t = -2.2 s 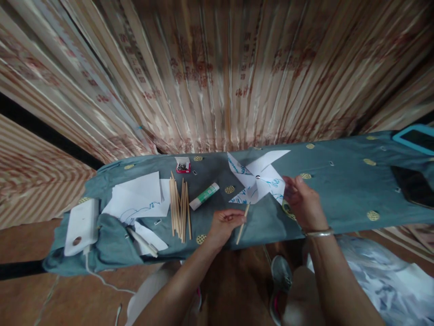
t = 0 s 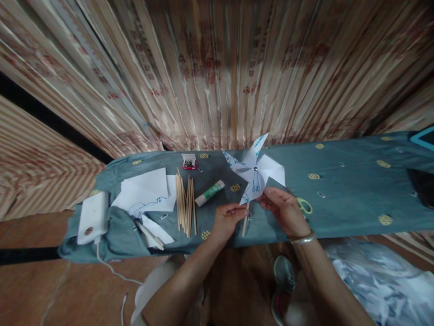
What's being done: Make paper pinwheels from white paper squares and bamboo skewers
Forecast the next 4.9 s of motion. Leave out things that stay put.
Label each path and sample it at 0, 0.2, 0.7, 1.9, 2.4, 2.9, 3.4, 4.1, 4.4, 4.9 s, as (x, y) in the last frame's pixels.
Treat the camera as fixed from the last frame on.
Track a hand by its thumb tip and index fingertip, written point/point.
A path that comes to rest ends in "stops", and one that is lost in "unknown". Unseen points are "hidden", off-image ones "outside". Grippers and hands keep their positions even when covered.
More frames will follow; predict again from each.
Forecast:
white paper pinwheel on bamboo skewer: (255, 171) (255, 171) (254, 171) (264, 179) (261, 176) (258, 175) (256, 173) (258, 174) (258, 174) (254, 171)
right hand: (265, 191)/(261, 195) (261, 192)/(259, 196) (254, 194)/(255, 204) (286, 179)/(282, 182) (281, 182)/(277, 186) (272, 185)/(271, 188) (258, 189)/(256, 195) (292, 178)/(289, 179) (284, 182)/(282, 184) (276, 185)/(274, 184)

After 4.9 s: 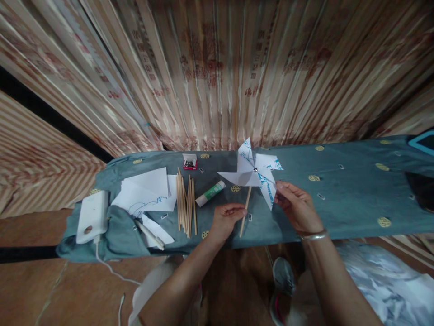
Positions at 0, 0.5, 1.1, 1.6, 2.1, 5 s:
white paper pinwheel on bamboo skewer: (255, 172) (254, 171) (254, 172) (247, 167) (245, 161) (351, 154)
left hand: (251, 211)/(247, 208) (251, 210)/(246, 207) (251, 211)/(247, 206) (249, 207)/(245, 203) (247, 202)/(244, 199) (159, 312)/(167, 312)
right hand: (277, 186)/(275, 186) (271, 190)/(269, 189) (258, 194)/(258, 196) (249, 207)/(248, 211) (243, 215)/(245, 222) (240, 217)/(239, 204)

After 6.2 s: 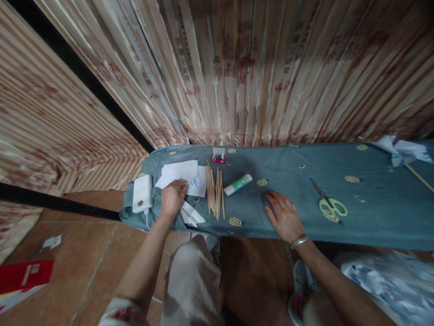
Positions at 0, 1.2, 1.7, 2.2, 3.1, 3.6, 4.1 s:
white paper square with blue scribble: (179, 174) (295, 202) (292, 196) (287, 193) (286, 190) (290, 190) (295, 196)
left hand: (185, 186)/(188, 185) (268, 200)/(261, 195) (263, 213)/(269, 205) (261, 201)/(264, 189) (284, 227)/(281, 204) (284, 228)/(280, 205) (274, 225)/(273, 204)
right hand: (267, 207)/(265, 196) (292, 231)/(290, 208) (302, 216)/(292, 211) (301, 199)/(299, 196) (300, 198)/(298, 195) (286, 199)/(302, 184) (313, 211)/(331, 195)

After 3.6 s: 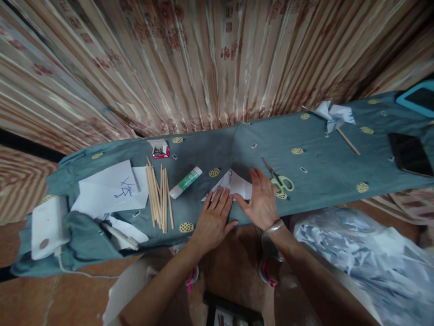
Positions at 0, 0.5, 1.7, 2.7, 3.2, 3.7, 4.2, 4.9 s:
white paper square with blue scribble: (232, 186) (236, 188) (233, 189) (234, 197) (231, 204) (230, 201) stops
left hand: (238, 222)/(233, 197) (228, 221)/(225, 198) (209, 226)/(205, 204) (221, 210)/(227, 210) (224, 225)/(229, 222) (217, 210)/(214, 196) (215, 207)/(214, 193) (216, 206)/(220, 200)
right hand: (236, 191)/(251, 170) (264, 196)/(278, 177) (259, 191)/(259, 194) (255, 225)/(238, 212) (258, 216)/(253, 214) (253, 204)/(255, 208) (249, 200)/(253, 205) (249, 198)/(253, 205)

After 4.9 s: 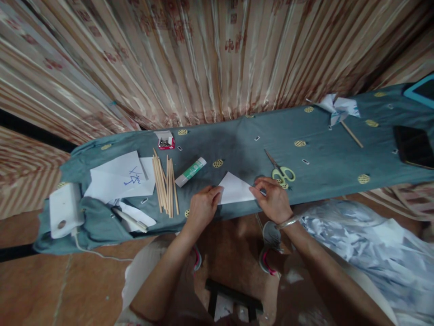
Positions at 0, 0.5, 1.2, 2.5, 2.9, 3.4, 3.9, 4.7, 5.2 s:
white paper square with blue scribble: (233, 189) (234, 189) (232, 188) (234, 191) (234, 191) (233, 179) (242, 181) (232, 170) (202, 147)
green-handled scissors: (280, 171) (280, 171) (280, 171) (280, 171) (280, 171) (280, 171) (280, 171) (276, 170) (260, 190)
left hand: (219, 195)/(223, 189) (221, 194)/(223, 192) (233, 216)/(236, 198) (200, 228)/(206, 209) (201, 228)/(206, 208) (198, 194)/(196, 179) (222, 190)/(225, 196) (214, 171)/(210, 170) (190, 159)/(189, 157)
right hand: (251, 187)/(255, 193) (251, 187)/(255, 193) (252, 188)/(253, 187) (283, 208)/(275, 196) (256, 200)/(257, 191) (264, 189)/(264, 188) (269, 184)/(268, 184) (278, 176)/(276, 170) (264, 194)/(253, 191)

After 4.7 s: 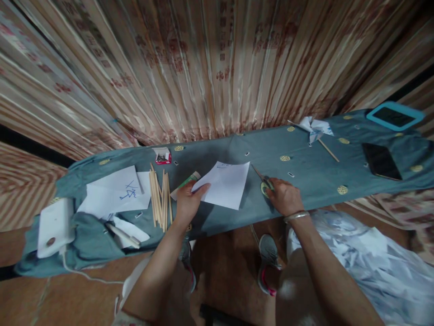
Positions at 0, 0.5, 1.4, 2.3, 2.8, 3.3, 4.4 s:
white paper square with blue scribble: (224, 184) (198, 163) (204, 168) (205, 169) (211, 171) (214, 174) (220, 178)
green-handled scissors: (265, 183) (249, 202) (239, 210) (240, 210) stops
left hand: (208, 185)/(205, 184) (186, 174)/(185, 172) (192, 178)/(191, 177) (193, 180)/(191, 178) (198, 182)/(196, 179) (201, 184)/(199, 182) (206, 187)/(205, 184)
right hand: (268, 189)/(266, 183) (253, 206)/(244, 204) (241, 219)/(230, 208) (239, 220)/(231, 210) (239, 219)/(231, 210) (240, 218)/(233, 209) (241, 218)/(237, 213)

